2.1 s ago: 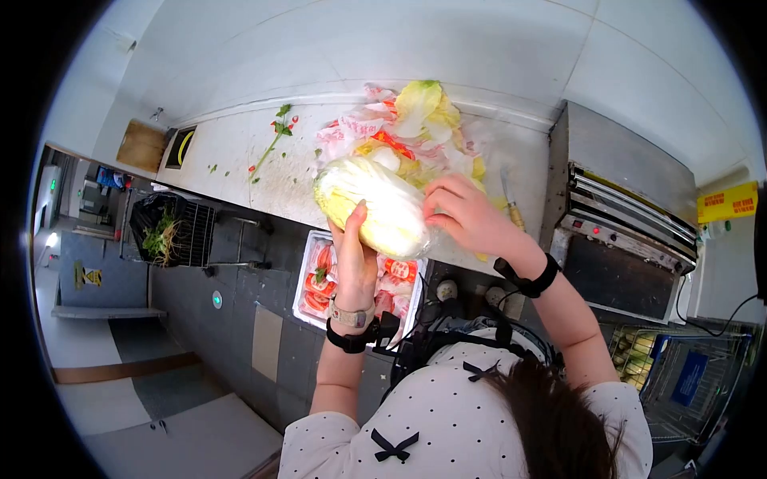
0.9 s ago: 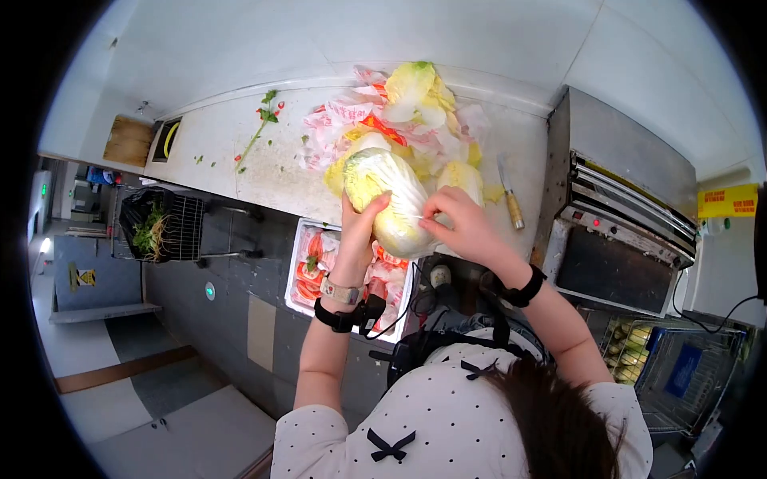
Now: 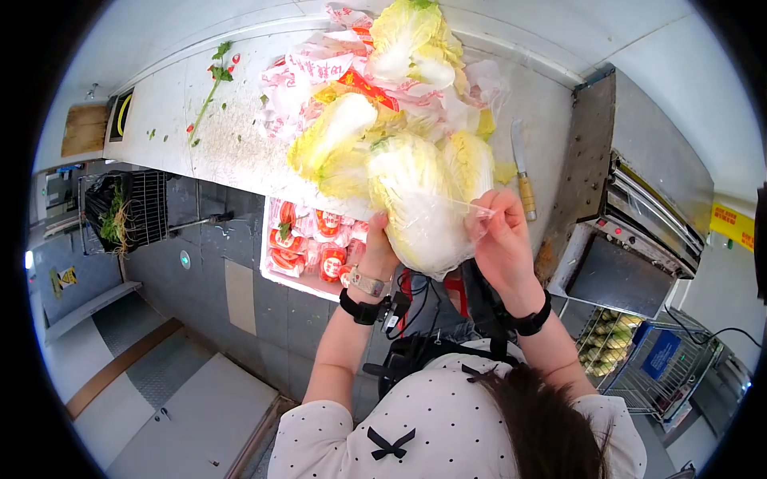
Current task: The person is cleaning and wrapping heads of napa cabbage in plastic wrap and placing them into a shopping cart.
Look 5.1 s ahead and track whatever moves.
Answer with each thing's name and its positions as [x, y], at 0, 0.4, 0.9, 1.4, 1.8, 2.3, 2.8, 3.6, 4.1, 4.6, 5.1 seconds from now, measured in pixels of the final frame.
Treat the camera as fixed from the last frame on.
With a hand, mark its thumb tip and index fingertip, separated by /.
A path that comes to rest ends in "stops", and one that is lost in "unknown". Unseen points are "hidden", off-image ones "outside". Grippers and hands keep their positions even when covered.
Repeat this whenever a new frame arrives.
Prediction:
napa cabbage head in plastic wrap: [418, 205] [413, 193] [360, 206] [371, 335] [380, 225] [371, 322] [344, 227] [341, 203] [339, 223] [368, 252] [379, 252]
knife with wooden handle: [523, 176] [523, 176] [523, 176] [523, 176] [523, 176] [523, 176] [523, 176] [524, 171] [432, 212] [427, 205] [428, 233]
left hand: [382, 207]/[410, 185] [361, 199]/[398, 160] [266, 211]/[326, 137] [254, 298]/[301, 183] [346, 273]/[322, 179] [227, 260]/[304, 155] [238, 258]/[302, 175] [289, 218]/[311, 180] [374, 257]/[321, 219] [287, 267]/[324, 243] [335, 254]/[350, 249]
right hand: [498, 217]/[494, 218] [523, 182]/[516, 186] [595, 190]/[582, 151] [533, 377]/[570, 372] [333, 437]/[330, 442] [507, 407]/[528, 427] [483, 332]/[487, 332] [524, 211]/[534, 199] [420, 255]/[407, 210] [424, 242]/[405, 218] [423, 246]/[424, 226]

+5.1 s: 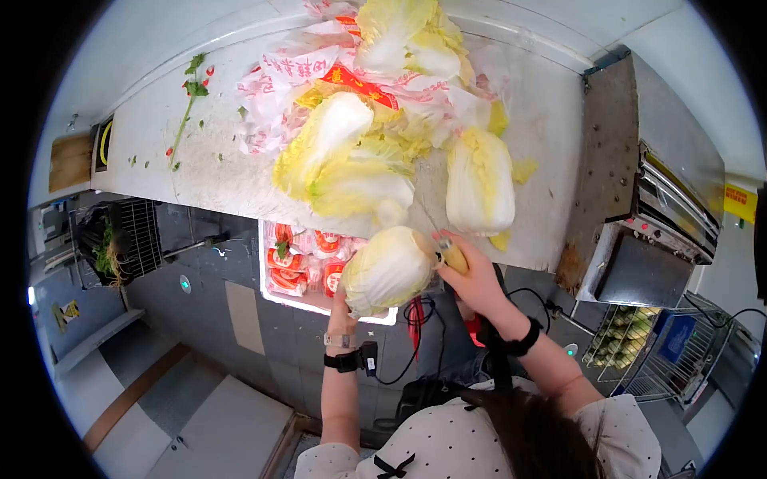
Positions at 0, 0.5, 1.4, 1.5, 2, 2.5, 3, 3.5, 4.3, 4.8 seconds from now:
knife with wooden handle: [443, 248] [448, 264] [437, 253] [441, 259] [429, 241] [439, 249] [440, 249] [440, 249] [443, 244] [454, 242]
left hand: [339, 277]/[355, 269] [344, 292]/[357, 276] [346, 285]/[356, 274] [345, 287]/[355, 271] [350, 276]/[358, 264] [356, 281]/[369, 265] [350, 276]/[360, 267] [355, 277]/[364, 266] [344, 272]/[360, 261] [350, 271]/[360, 262]
right hand: [441, 266]/[440, 242] [463, 287]/[471, 277] [454, 273]/[470, 271] [458, 277]/[474, 276] [444, 255]/[459, 257] [457, 269]/[466, 262] [461, 268]/[469, 265] [457, 266]/[467, 262] [463, 258]/[460, 273] [472, 264]/[483, 265]

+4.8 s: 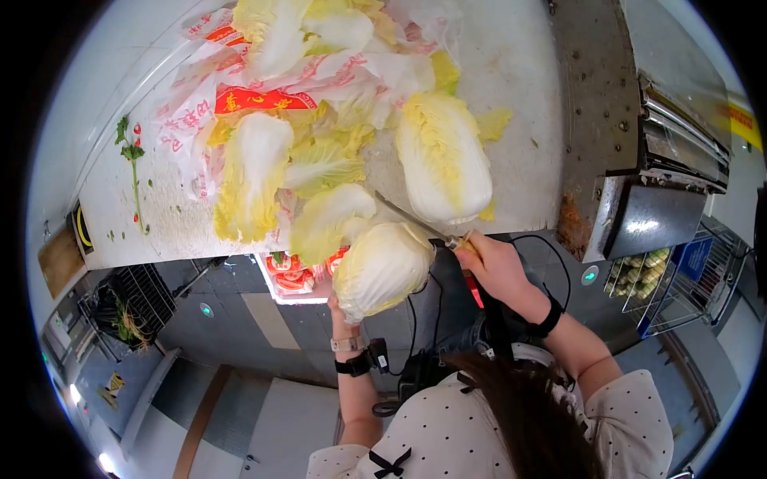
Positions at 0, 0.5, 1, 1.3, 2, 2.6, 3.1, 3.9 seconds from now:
napa cabbage head in plastic wrap: [382, 269] [372, 266] [372, 266] [375, 269] [377, 267] [377, 263] [375, 289] [402, 457]
knife with wooden handle: [431, 230] [437, 255] [421, 232] [421, 231] [512, 202] [514, 135] stops
left hand: [335, 283]/[345, 263] [318, 273]/[341, 255] [319, 272]/[343, 255] [320, 273]/[337, 254] [322, 272]/[343, 252] [326, 275]/[344, 259] [316, 308]/[330, 282] [336, 460]/[398, 406]
right hand: [455, 254]/[468, 249] [462, 274]/[471, 262] [438, 252]/[451, 247] [441, 248]/[453, 246] [511, 243]/[520, 222] [449, 261]/[437, 266] [422, 298]/[389, 268] [590, 441]/[526, 418]

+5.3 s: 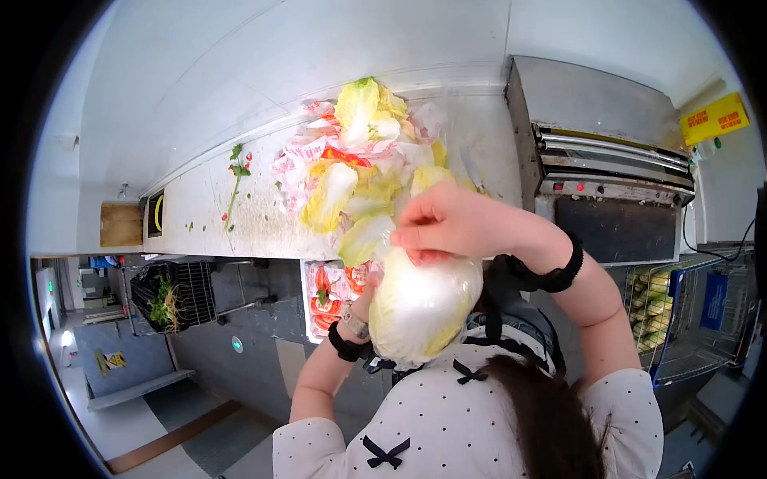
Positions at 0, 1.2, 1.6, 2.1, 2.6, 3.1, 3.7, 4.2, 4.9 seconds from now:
napa cabbage head in plastic wrap: [424, 299] [417, 309] [424, 340] [461, 324] [427, 242] [385, 214] [400, 217] [413, 208] [402, 209]
left hand: [369, 261]/[428, 253] [403, 256]/[438, 260] [430, 298]/[454, 300] [448, 269]/[473, 298] [385, 280]/[393, 237] [374, 238]/[340, 203] [365, 224]/[402, 192] [409, 213]/[397, 180] [404, 216]/[375, 202]
right hand: [397, 239]/[414, 257] [429, 337]/[434, 331] [440, 349]/[437, 337] [474, 313]/[462, 291] [455, 230]/[448, 213] [413, 232]/[431, 173] [440, 230]/[440, 218] [431, 221]/[431, 206] [402, 270]/[391, 264]

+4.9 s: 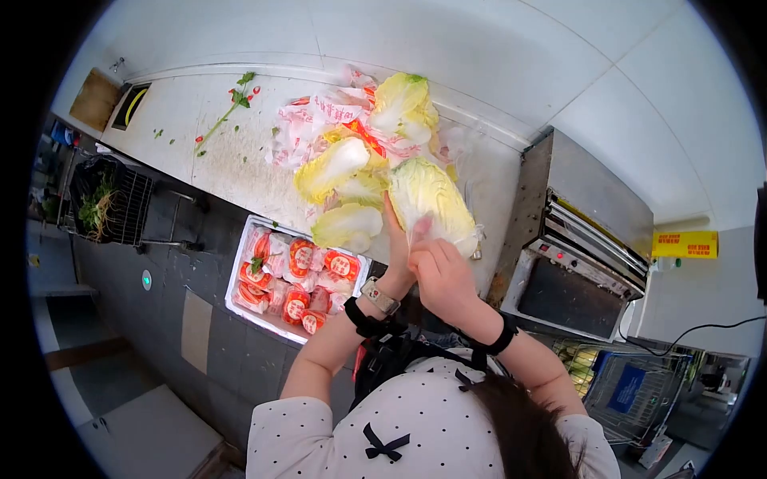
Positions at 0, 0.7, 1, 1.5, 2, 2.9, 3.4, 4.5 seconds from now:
napa cabbage head in plastic wrap: [434, 212] [478, 210] [483, 208] [465, 184] [465, 184] [465, 169] [464, 171] [386, 193]
left hand: [427, 219]/[394, 193] [446, 211]/[463, 196] [449, 208]/[467, 205] [413, 167]/[444, 158] [413, 161]/[457, 157] [419, 169]/[439, 162] [405, 144]/[447, 137] [338, 164]/[393, 158]
right hand: [418, 270]/[415, 260] [454, 286]/[454, 281] [484, 276]/[486, 269] [493, 260]/[496, 253] [437, 292]/[432, 278] [464, 254]/[475, 231] [491, 233]/[514, 235] [470, 263]/[462, 252]

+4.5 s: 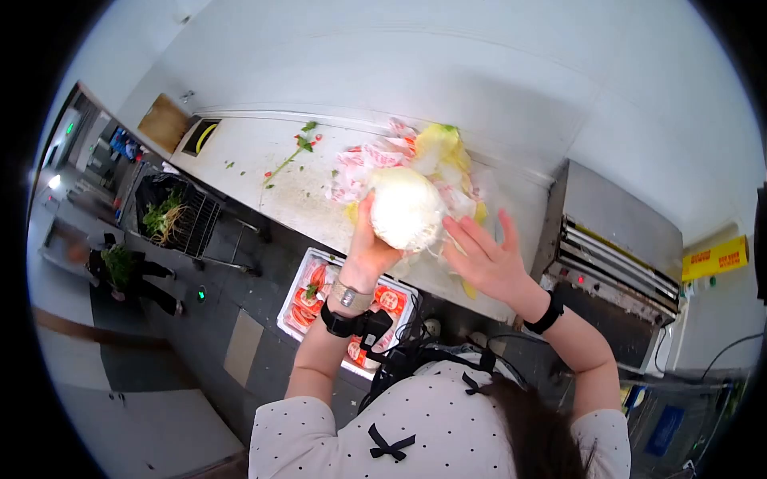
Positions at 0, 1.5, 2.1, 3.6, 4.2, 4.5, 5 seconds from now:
napa cabbage head in plastic wrap: [405, 210] [479, 315] [515, 342] [542, 334] [543, 338] [542, 340] [531, 343]
left hand: [370, 188]/[411, 185] [484, 304]/[467, 273] [518, 350]/[505, 300] [505, 377]/[538, 312] [504, 381]/[535, 311] [503, 383]/[528, 312] [494, 386]/[520, 315]
right hand: [459, 255]/[450, 244] [465, 325]/[474, 307] [500, 353]/[553, 297] [577, 316]/[578, 307] [572, 328]/[576, 318] [573, 325]/[577, 321] [569, 362]/[576, 352]

